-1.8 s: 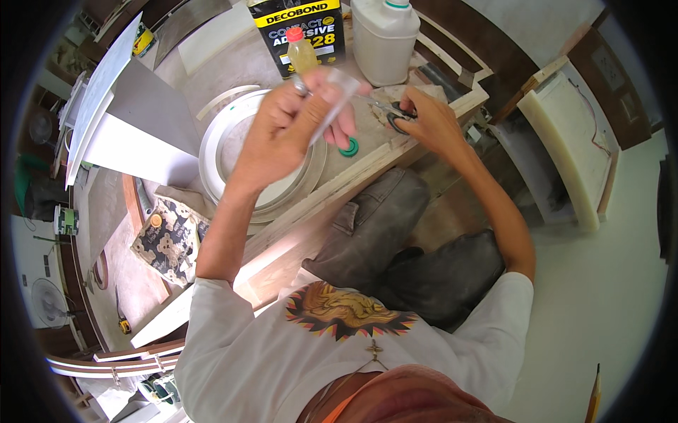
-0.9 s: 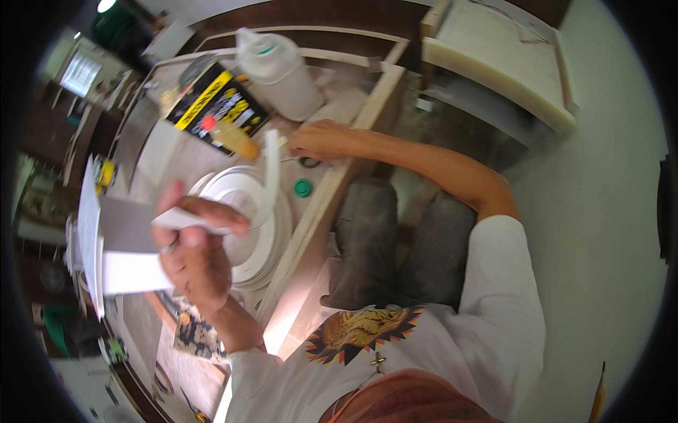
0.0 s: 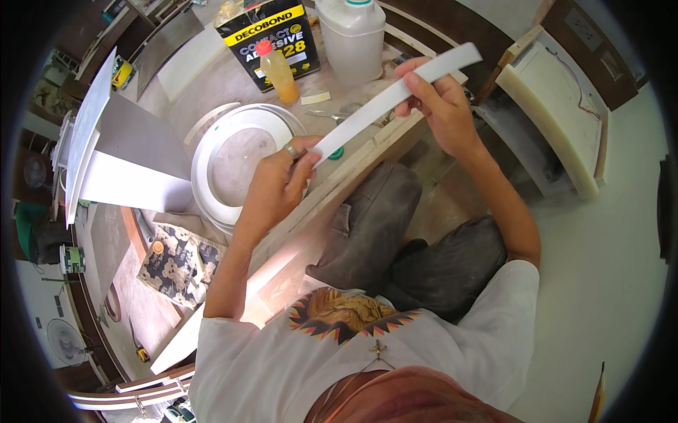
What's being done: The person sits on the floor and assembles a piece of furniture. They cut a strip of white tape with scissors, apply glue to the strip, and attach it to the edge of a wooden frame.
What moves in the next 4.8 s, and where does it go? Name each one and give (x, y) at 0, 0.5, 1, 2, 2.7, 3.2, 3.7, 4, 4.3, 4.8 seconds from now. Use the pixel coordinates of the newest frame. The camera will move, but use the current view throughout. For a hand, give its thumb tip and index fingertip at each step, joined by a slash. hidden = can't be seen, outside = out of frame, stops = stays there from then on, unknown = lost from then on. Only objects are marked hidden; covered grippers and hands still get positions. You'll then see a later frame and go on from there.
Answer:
white edge banding strip: (334, 141) (322, 166) (303, 179) (304, 190) (314, 190) (322, 186) (337, 171) (338, 167) (340, 152) (345, 165)
yellow glue bottle with red cap: (279, 73) (279, 73) (279, 73) hidden (409, 91) (412, 96) (447, 71) (445, 73) (472, 62) (426, 69)
left hand: (313, 156)/(320, 145) (305, 178)/(314, 172) (290, 187)/(298, 174) (293, 197)/(301, 183) (309, 190)/(321, 172) (330, 194)/(336, 171) (345, 175)/(342, 170) (349, 172)/(345, 168) (354, 156)/(353, 149) (352, 168)/(351, 163)
right hand: (411, 74)/(394, 77) (415, 71)/(400, 88) (415, 58)/(410, 55) (327, 22)/outside (414, 82)/(398, 76) (420, 84)/(401, 84) (447, 66)/(440, 59) (440, 67)/(445, 53) (475, 53)/(471, 46) (429, 62)/(419, 58)

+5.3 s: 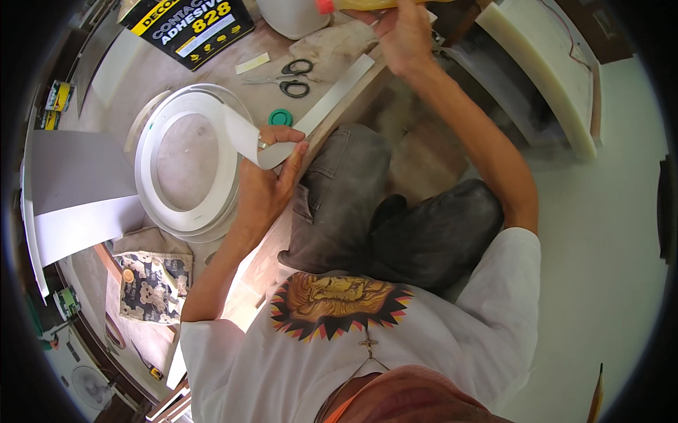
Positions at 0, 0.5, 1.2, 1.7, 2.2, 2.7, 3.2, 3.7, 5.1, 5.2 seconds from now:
white edge banding strip: (288, 143) (295, 149) (298, 150) (295, 147) (297, 145) (301, 138) (318, 122) (315, 125) (306, 135) (308, 132)
yellow glue bottle with red cap: (371, 3) (344, 11) (410, 14) (428, 1) (425, 8) (428, 7) (428, 14) (390, 26) (348, 41) (369, 27)
left hand: (303, 146)/(296, 139) (307, 154)/(302, 147) (310, 160)/(301, 146) (302, 156)/(299, 146) (306, 153)/(300, 143) (310, 147)/(306, 137) (320, 138)/(314, 128) (317, 139)/(313, 131) stops
right hand: outside outside (415, 1)/outside (415, 2)/outside (402, 19)/(409, 1) (410, 14)/(415, 1) (416, 15)/(415, 8) (367, 55)/(383, 21) (339, 76)/(354, 26) (352, 54)/(365, 14)

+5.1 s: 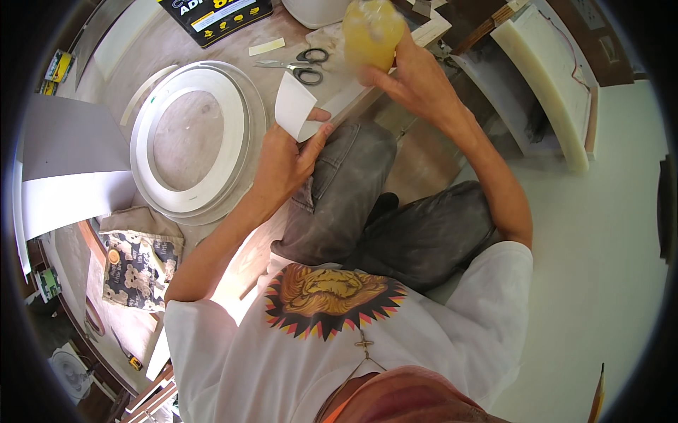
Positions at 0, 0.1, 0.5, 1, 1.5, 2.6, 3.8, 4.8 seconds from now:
white edge banding strip: (318, 122) (321, 118) (323, 116) (322, 117) (319, 117) (317, 118) (320, 120) (354, 93)
yellow glue bottle with red cap: (373, 36) (393, 26) (393, 21) (390, 31) (357, 41) (373, 26) (367, 48) (403, 29)
left hand: (326, 128)/(322, 120) (327, 127)/(323, 119) (326, 127)/(322, 118) (327, 125)/(322, 118) (325, 124)/(322, 117) (326, 126)/(322, 118) (314, 139)/(309, 129) (338, 116)/(331, 108)
right hand: (360, 67)/(380, 22) (375, 48)/(391, 13) (374, 41)/(390, 3) (372, 57)/(387, 20) (343, 77)/(362, 35) (357, 49)/(375, 16) (354, 84)/(366, 47) (373, 57)/(388, 31)

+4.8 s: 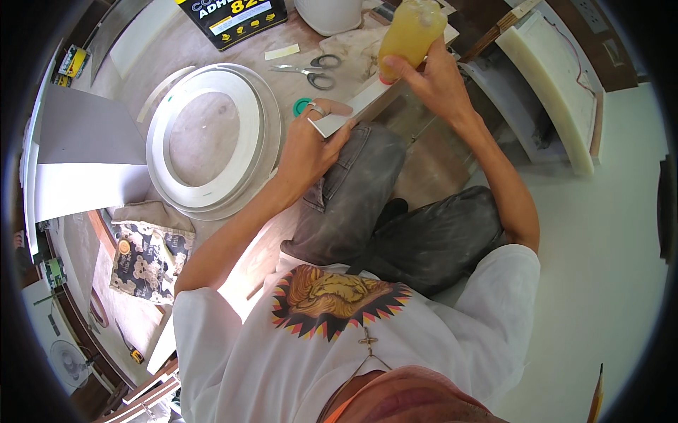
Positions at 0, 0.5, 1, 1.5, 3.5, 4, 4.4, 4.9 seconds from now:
white edge banding strip: (366, 98) (363, 102) (368, 98) (367, 99) (354, 96) (343, 106) (353, 98) (352, 92)
yellow glue bottle with red cap: (411, 37) (390, 45) (415, 35) (408, 39) (417, 41) (401, 41) (413, 37) (416, 37)
left hand: (350, 120)/(343, 112) (352, 126)/(345, 114) (348, 133)/(341, 120) (338, 133)/(332, 127) (327, 108)/(333, 87) (333, 106)/(337, 87) (332, 101)/(337, 81) (318, 98)/(343, 82)
right hand: (383, 64)/(397, 38) (374, 74)/(388, 41) (400, 54)/(413, 26) (384, 65)/(401, 37) (385, 60)/(399, 29) (373, 69)/(389, 28) (374, 73)/(391, 32) (387, 57)/(396, 37)

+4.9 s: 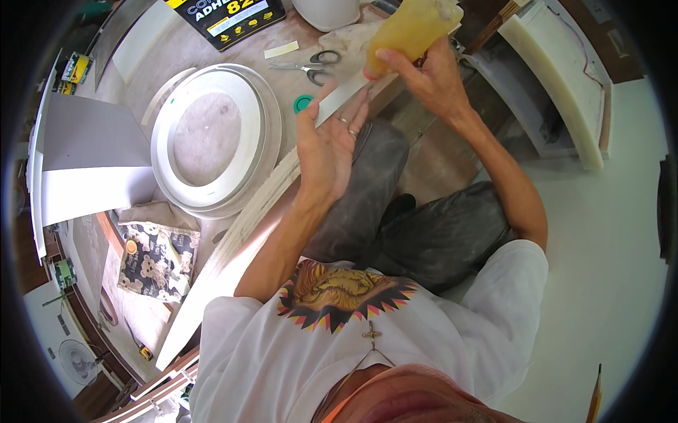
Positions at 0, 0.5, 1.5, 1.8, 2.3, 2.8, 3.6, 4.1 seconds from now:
white edge banding strip: (351, 88) (354, 97) (356, 97) (357, 93) (345, 109) (349, 99) (361, 95) (370, 93)
yellow glue bottle with red cap: (413, 30) (411, 35) (408, 34) (409, 32) (396, 42) (406, 38) (408, 35) (415, 26)
left hand: (316, 96)/(341, 79) (337, 98)/(360, 81) (339, 98)/(352, 78) (339, 97)/(346, 76) (336, 89)/(357, 73) (330, 82)/(370, 66) (341, 91)/(355, 84) (354, 97)/(362, 85)
right hand: (384, 51)/(393, 30) (378, 54)/(388, 27) (378, 54)/(384, 29) (375, 54)/(383, 25) (372, 64)/(381, 27) (373, 59)/(381, 27) (376, 61)/(383, 24) (387, 48)/(403, 9)

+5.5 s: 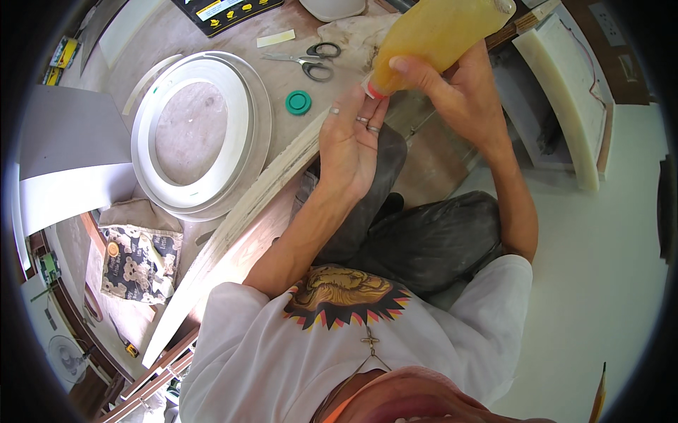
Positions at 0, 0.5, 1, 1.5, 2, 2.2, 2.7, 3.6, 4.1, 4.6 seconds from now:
white edge banding strip: (369, 91) (373, 95) (380, 63) (323, 50) (316, 61) (320, 52) stops
yellow glue bottle with red cap: (438, 34) (438, 37) (446, 31) (562, 36) (584, 46) hidden (614, 47) (571, 14) (572, 11) (560, 5)
left hand: (354, 89)/(364, 82) (355, 89)/(363, 80) (323, 91)/(333, 86) (220, 131)/(230, 122) (187, 155)/(192, 140) (234, 146)/(223, 107) outside/(538, 3) (469, 40)/(481, 34) (453, 58)/(467, 49) (451, 54)/(465, 45)
right hand: (400, 64)/(409, 29) (395, 67)/(400, 32) (409, 59)/(421, 28) (564, 29)/(563, 16) (599, 50)/(589, 34) unknown

